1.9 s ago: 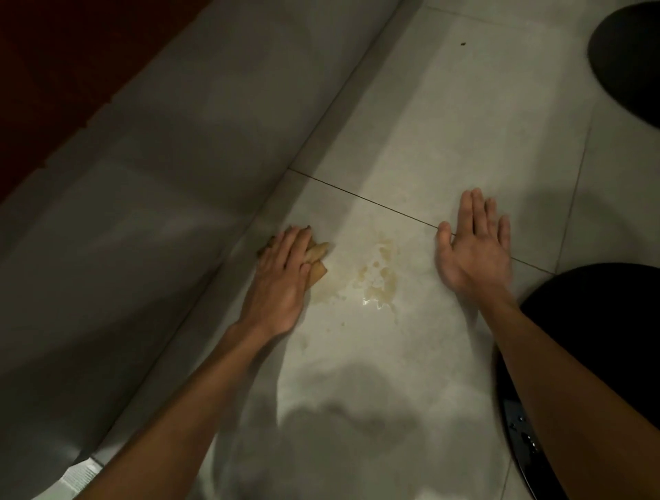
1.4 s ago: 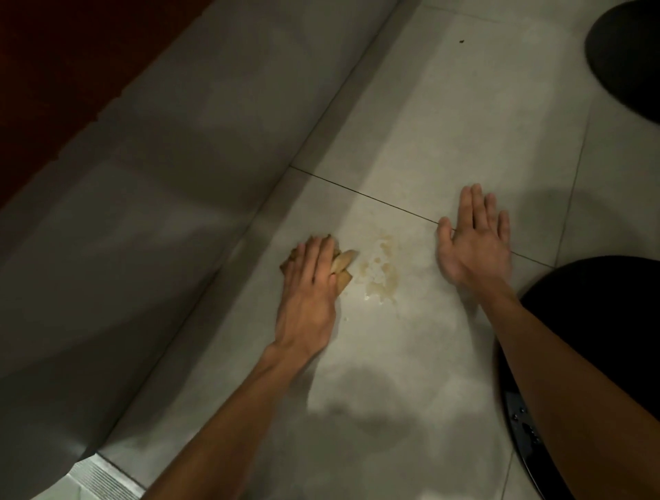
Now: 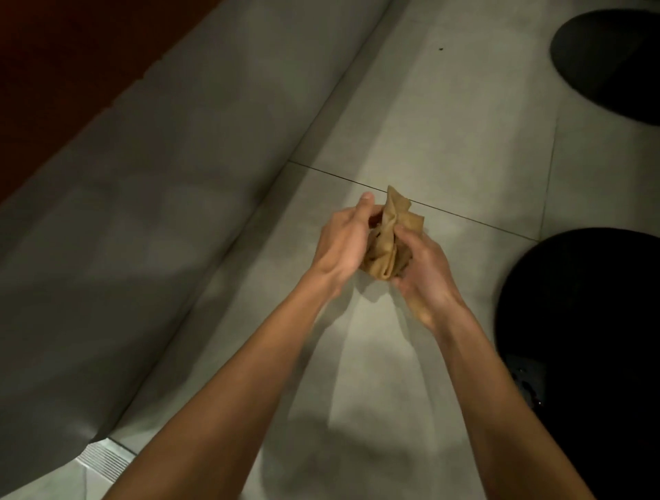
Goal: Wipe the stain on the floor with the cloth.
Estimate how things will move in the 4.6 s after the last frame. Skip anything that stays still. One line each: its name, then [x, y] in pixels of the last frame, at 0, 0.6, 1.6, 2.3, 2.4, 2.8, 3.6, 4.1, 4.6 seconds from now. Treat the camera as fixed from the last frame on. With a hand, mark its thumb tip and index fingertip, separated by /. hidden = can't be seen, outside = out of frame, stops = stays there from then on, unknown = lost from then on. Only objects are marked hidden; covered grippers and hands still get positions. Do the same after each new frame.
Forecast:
brown cloth: [391, 235] [471, 207] [390, 218] [433, 214] [404, 225] [452, 217] [498, 206] [394, 229] [388, 195]
left hand: [368, 194]/[394, 212] [320, 235]/[316, 209] stops
right hand: [394, 228]/[377, 222] [480, 191]/[488, 184] [395, 227]/[394, 201] [435, 231]/[447, 202] [406, 239]/[412, 208] [472, 217]/[467, 190] [505, 210]/[514, 189] [408, 235]/[401, 210] [390, 205]/[394, 179]

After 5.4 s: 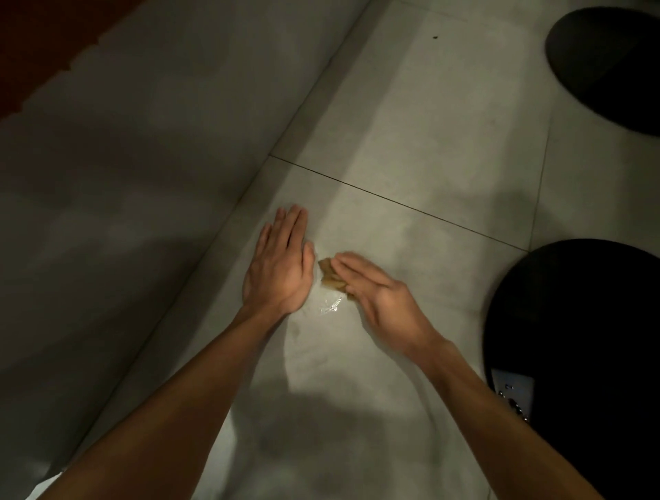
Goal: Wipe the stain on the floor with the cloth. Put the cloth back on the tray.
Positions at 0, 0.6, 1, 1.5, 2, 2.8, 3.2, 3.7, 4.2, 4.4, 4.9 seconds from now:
brown cloth: [337, 276] [340, 278] [358, 247] [266, 337] [286, 243] [248, 444] [217, 409] [214, 497] [305, 471] [299, 494] outside
left hand: [304, 242]/[298, 210] [277, 260]/[276, 235] [255, 283]/[253, 250] [255, 283]/[256, 254] [278, 255]/[278, 223] [230, 443]/[243, 405] [214, 421]/[217, 393] outside/[217, 482] [276, 488]/[299, 465] [270, 489]/[300, 479] outside
right hand: [353, 283]/[337, 258] [349, 294]/[350, 257] [377, 256]/[372, 227] [289, 357]/[267, 320] [297, 249]/[293, 220] [240, 469]/[263, 409] [234, 413]/[237, 385] outside/[230, 483] [318, 487]/[320, 447] outside/[313, 488] outside

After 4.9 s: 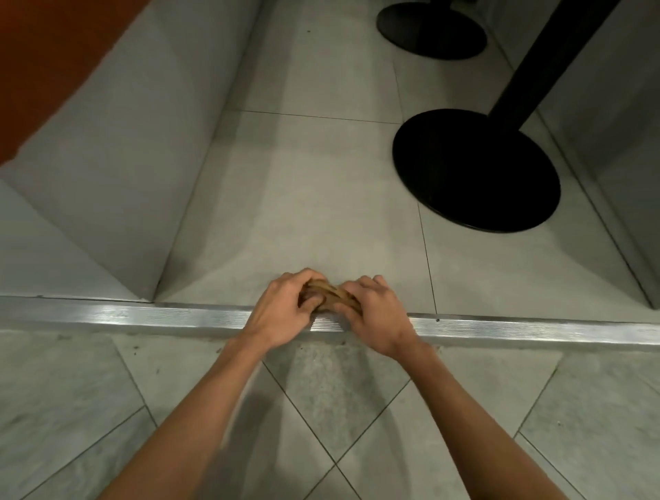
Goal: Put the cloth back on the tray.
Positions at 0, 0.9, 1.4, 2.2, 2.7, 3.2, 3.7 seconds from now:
brown cloth: [331, 296] [289, 285] [233, 317] [94, 322] hidden hidden outside
left hand: [318, 296]/[326, 281] [242, 305]/[242, 284] [196, 305]/[196, 289] [59, 301]/[65, 305] unknown
right hand: [339, 304]/[341, 294] [309, 309]/[313, 274] [232, 317]/[239, 307] [102, 291]/[123, 289] unknown

